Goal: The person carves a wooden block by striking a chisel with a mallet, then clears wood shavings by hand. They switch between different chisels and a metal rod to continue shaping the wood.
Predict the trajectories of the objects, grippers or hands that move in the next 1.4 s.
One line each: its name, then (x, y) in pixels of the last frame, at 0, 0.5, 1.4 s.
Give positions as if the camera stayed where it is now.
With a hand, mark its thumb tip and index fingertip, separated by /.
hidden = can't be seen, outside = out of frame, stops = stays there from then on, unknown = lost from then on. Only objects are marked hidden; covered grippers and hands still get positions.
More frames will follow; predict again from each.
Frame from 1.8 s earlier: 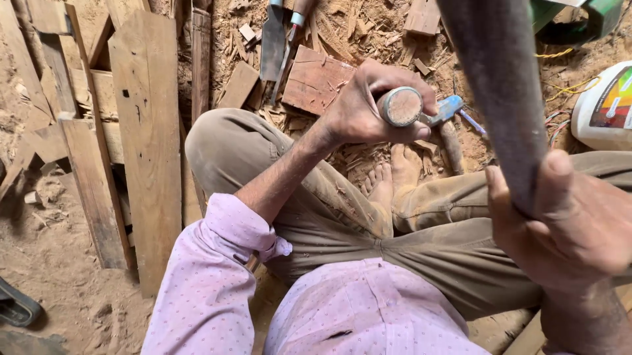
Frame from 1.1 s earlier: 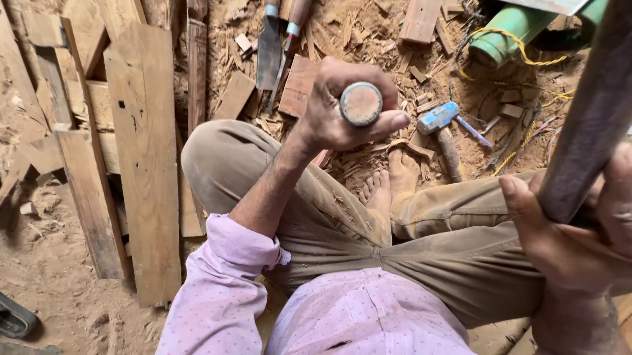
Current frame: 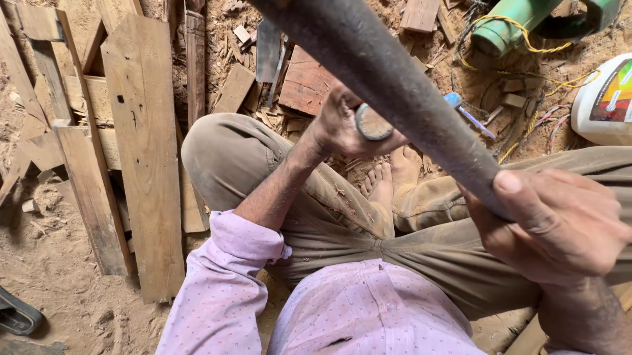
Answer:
grey metal rod: (405, 99) (377, 134) (400, 96)
flat chisel with metal-ringed pale wooden handle: (371, 123) (382, 111) (382, 104)
left hand: (406, 138)/(399, 124) (398, 129)/(407, 112) (416, 95)/(412, 83)
right hand: (485, 192)/(508, 167) (474, 190)/(441, 161) (463, 175)/(456, 135)

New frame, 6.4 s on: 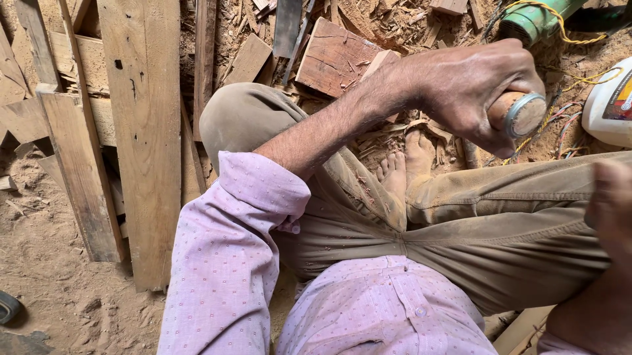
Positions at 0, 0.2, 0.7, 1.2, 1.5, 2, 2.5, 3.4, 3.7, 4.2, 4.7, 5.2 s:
grey metal rod: hidden (531, 103) (534, 94) (539, 87) (506, 89) (509, 93) (568, 108) outside outside (628, 220) (581, 114) (548, 98)
flat chisel with metal-ringed pale wooden handle: (499, 110) (497, 113) (489, 109) (479, 102) (480, 114) (473, 103) (465, 101) (480, 119) (514, 94) (511, 98) (509, 87) (476, 94)
left hand: (497, 149)/(511, 130) (501, 151)/(505, 128) (492, 149)/(512, 104) (485, 144)/(482, 124) (489, 146)/(490, 119) (500, 142)/(515, 92) (475, 140)/(473, 119) (487, 155)/(489, 137) (544, 152)/(547, 111) (533, 150)/(529, 111) (525, 124)/(529, 92) (496, 132)/(496, 101)
right hand: (584, 192)/(606, 184) (536, 166)/(569, 152) (533, 156)/(564, 161) (537, 150)/(563, 148) (525, 148)/(546, 138) (526, 148)/(550, 138) (525, 159)/(550, 151) (605, 148)/outside outside outside (568, 151)/(591, 158) (545, 155)/(575, 137)

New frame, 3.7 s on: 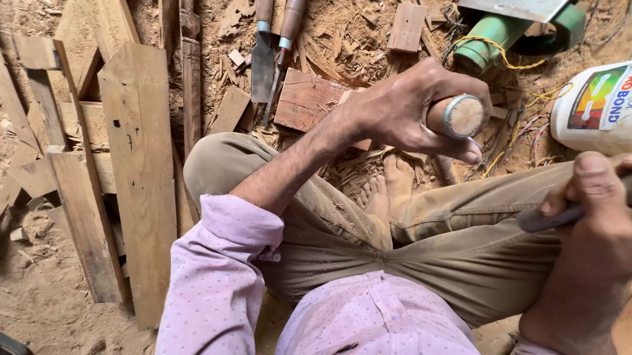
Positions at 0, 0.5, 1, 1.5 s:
grey metal rod: (588, 205) (577, 217) (516, 126) (481, 115)
flat chisel with metal-ringed pale wooden handle: (442, 116) (445, 119) (445, 109) (422, 117)
left hand: (474, 163)/(473, 128) (469, 162)/(462, 128) (464, 139)/(462, 112) (443, 149)/(442, 121)
right hand: (589, 167)/(588, 181) (607, 169)/(590, 204) (511, 159)/(533, 163) (489, 165)/(508, 147)

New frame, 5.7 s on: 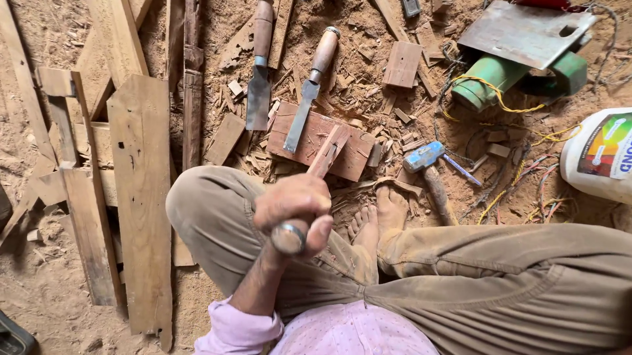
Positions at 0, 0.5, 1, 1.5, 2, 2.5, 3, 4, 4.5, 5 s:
grey metal rod: hidden hidden (587, 346) (295, 293) (331, 258) (323, 244) (334, 220) (354, 201) (437, 225) outside
narrow chisel with dark wooden handle: (294, 225) (327, 212) (317, 239) (308, 241) (302, 224) (307, 216) (312, 206) (320, 189) (318, 212) (421, 36)
left hand: (327, 212)/(324, 199) (357, 221)/(351, 216) (345, 242)/(342, 243) (334, 234)/(329, 231) (325, 226)/(318, 219) (339, 216)/(331, 199) (354, 200)/(345, 177) (364, 182)/(358, 170) (354, 190)/(345, 194) (452, 36)/(429, 40)

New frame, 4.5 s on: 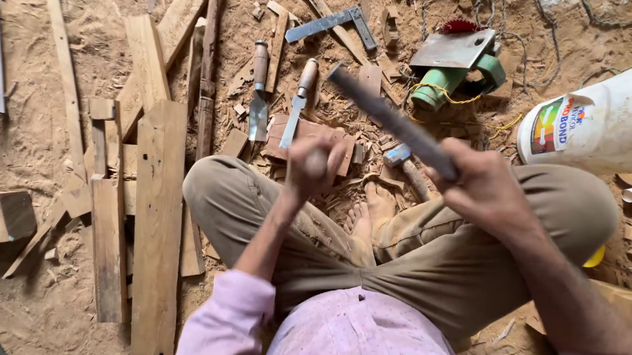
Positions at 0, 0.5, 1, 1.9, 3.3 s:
grey metal rod: (405, 130) (568, 90) (537, 118) (499, 124) (355, 140)
narrow chisel with dark wooden handle: (316, 161) (380, 42) (358, 46) (338, 104) (338, 149)
left hand: (342, 136)/(336, 143) (401, 36)/(388, 46) (362, 60)/(364, 30) (368, 99)/(363, 92) (360, 152)/(359, 138)
right hand: (440, 182)/(441, 175) (495, 138)/(517, 134) (479, 141)/(500, 143) (463, 130)/(483, 131) (395, 162)/(393, 154)

